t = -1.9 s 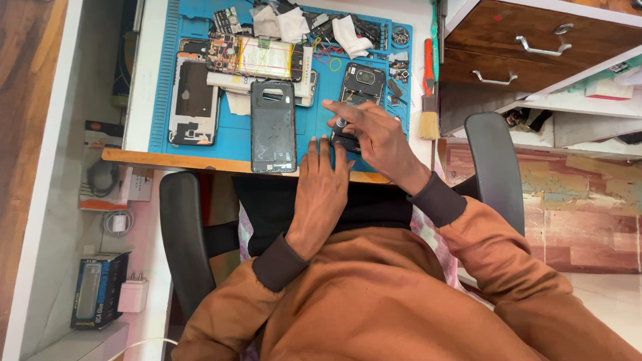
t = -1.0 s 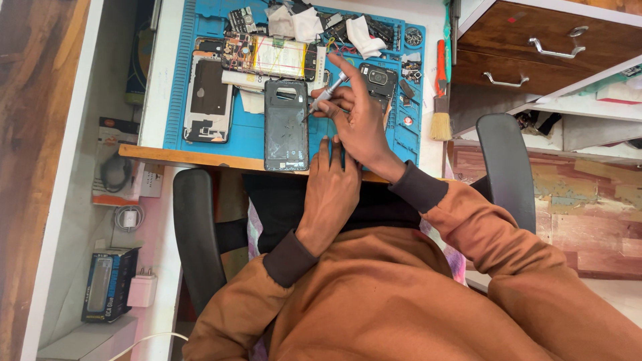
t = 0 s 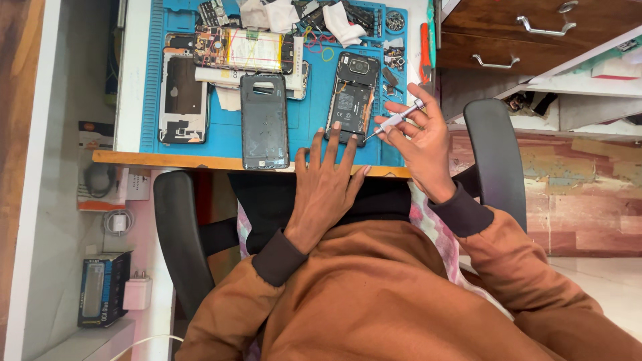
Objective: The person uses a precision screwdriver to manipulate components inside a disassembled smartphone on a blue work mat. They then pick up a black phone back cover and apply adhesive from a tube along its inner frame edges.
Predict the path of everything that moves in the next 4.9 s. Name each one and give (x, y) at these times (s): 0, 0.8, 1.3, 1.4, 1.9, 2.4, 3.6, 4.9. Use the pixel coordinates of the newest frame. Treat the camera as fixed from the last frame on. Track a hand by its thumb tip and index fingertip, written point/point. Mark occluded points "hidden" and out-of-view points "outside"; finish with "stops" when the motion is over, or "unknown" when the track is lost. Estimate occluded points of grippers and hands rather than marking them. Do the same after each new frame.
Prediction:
silver precision screwdriver: (393, 120) (391, 121) (377, 127) (375, 128) (372, 128) (368, 125) (285, 90) (382, 114)
right hand: (388, 129)/(410, 85) (383, 133)/(403, 88) (369, 139)/(370, 105) (379, 134)/(368, 108) (382, 139)/(361, 112) (362, 139)/(362, 103) (284, 92)/(288, 43) (382, 120)/(400, 82)

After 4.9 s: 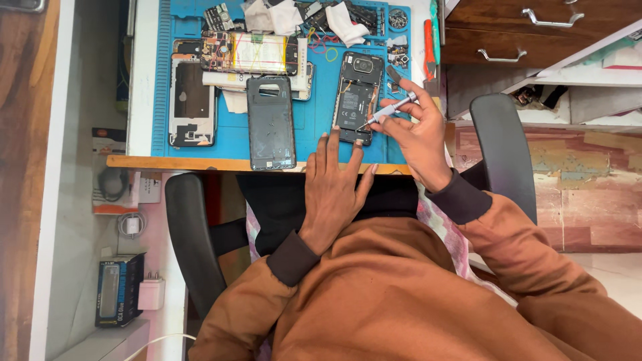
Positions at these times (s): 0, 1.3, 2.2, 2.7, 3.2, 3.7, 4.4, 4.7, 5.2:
silver precision screwdriver: (384, 112) (384, 113) (378, 115) (382, 113) (385, 113) (383, 113) (376, 118) (370, 117) (365, 120)
left hand: (372, 167)/(358, 144) (372, 167)/(356, 144) (372, 168)/(356, 144) (373, 168)/(355, 136) (373, 168)/(348, 131) stops
right hand: (385, 118)/(401, 80) (375, 125)/(399, 80) (370, 129)/(392, 78) (374, 127)/(398, 78) (376, 126)/(402, 77) (375, 126)/(399, 77) (368, 131)/(381, 80) (377, 126)/(362, 91) (363, 133)/(355, 94)

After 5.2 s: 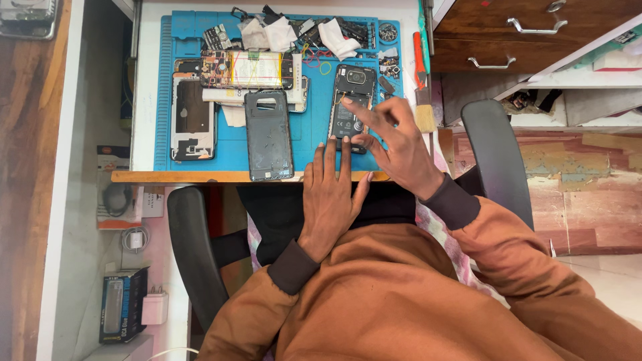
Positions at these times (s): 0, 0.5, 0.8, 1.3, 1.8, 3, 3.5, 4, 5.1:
silver precision screwdriver: (358, 126) (350, 124) (356, 125) (360, 126) (354, 125) (316, 104) (256, 144) (271, 125) (295, 114)
left hand: (370, 174)/(344, 140) (370, 175)/(344, 140) (371, 175)/(344, 140) (372, 176)/(344, 141) (371, 176)/(343, 142) (369, 176)/(347, 147) (355, 174)/(347, 160) (364, 183)/(348, 165) (371, 179)/(351, 154)
right hand: (357, 139)/(347, 102) (365, 134)/(344, 104) (360, 129)/(344, 100) (363, 134)/(348, 102) (367, 133)/(342, 104) (312, 114)/(316, 61) (257, 152)/(249, 102) (270, 127)/(272, 81) (297, 114)/(302, 67)

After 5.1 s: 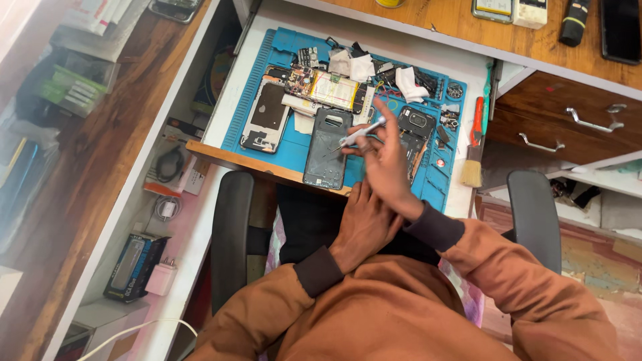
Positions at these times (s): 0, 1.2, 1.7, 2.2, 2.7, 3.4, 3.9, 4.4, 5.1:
silver precision screwdriver: (356, 136) (423, 163) (422, 163) (421, 163) (421, 163) (421, 163) (419, 165) (410, 165) (407, 166)
left hand: (403, 214)/(390, 186) (399, 194)/(386, 161) (399, 195)/(388, 166) (397, 195)/(393, 175) (397, 196)/(385, 173) stops
right hand: (358, 137)/(374, 100) (420, 168)/(441, 135) (417, 169)/(439, 134) (417, 170)/(441, 132) (415, 169)/(443, 132) (417, 170)/(445, 133) (412, 170)/(429, 138) (408, 172)/(404, 143) (414, 174)/(398, 149)

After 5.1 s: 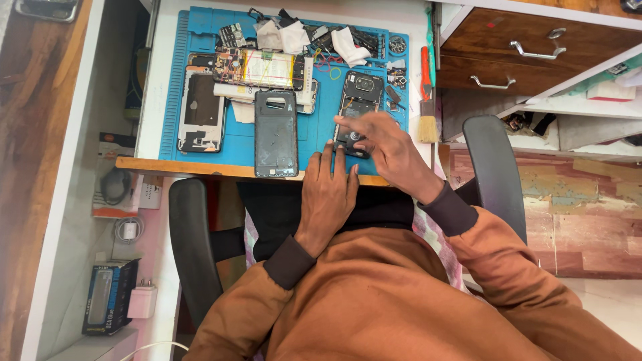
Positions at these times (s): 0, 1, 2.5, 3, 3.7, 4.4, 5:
silver precision screwdriver: (355, 135) (293, 102) (335, 101) (371, 126) (396, 128) stops
left hand: (355, 167)/(339, 145) (352, 175)/(345, 161) (343, 157)/(332, 143) (345, 156)/(339, 148) (348, 162)/(345, 152) (354, 160)/(350, 152) (362, 161)/(360, 147)
right hand: (366, 142)/(341, 120) (291, 112)/(300, 55) (334, 109)/(351, 56) (367, 134)/(385, 88) (394, 135)/(410, 99) (392, 139)/(408, 102) (389, 139)/(407, 101)

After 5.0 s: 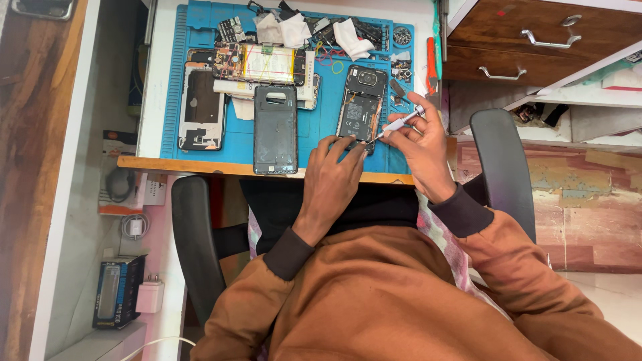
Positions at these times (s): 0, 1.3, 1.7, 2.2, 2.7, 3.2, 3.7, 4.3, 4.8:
silver precision screwdriver: (395, 125) (395, 125) (395, 125) (396, 126) (393, 125) (377, 131) (377, 129) (380, 125) (373, 133)
right hand: (391, 135)/(410, 95) (388, 133)/(409, 95) (387, 135)/(409, 95) (386, 136)/(410, 95) (381, 134)/(405, 89) (381, 139)/(364, 112) (388, 138)/(367, 111) (382, 138)/(369, 104) (380, 141)/(361, 111)

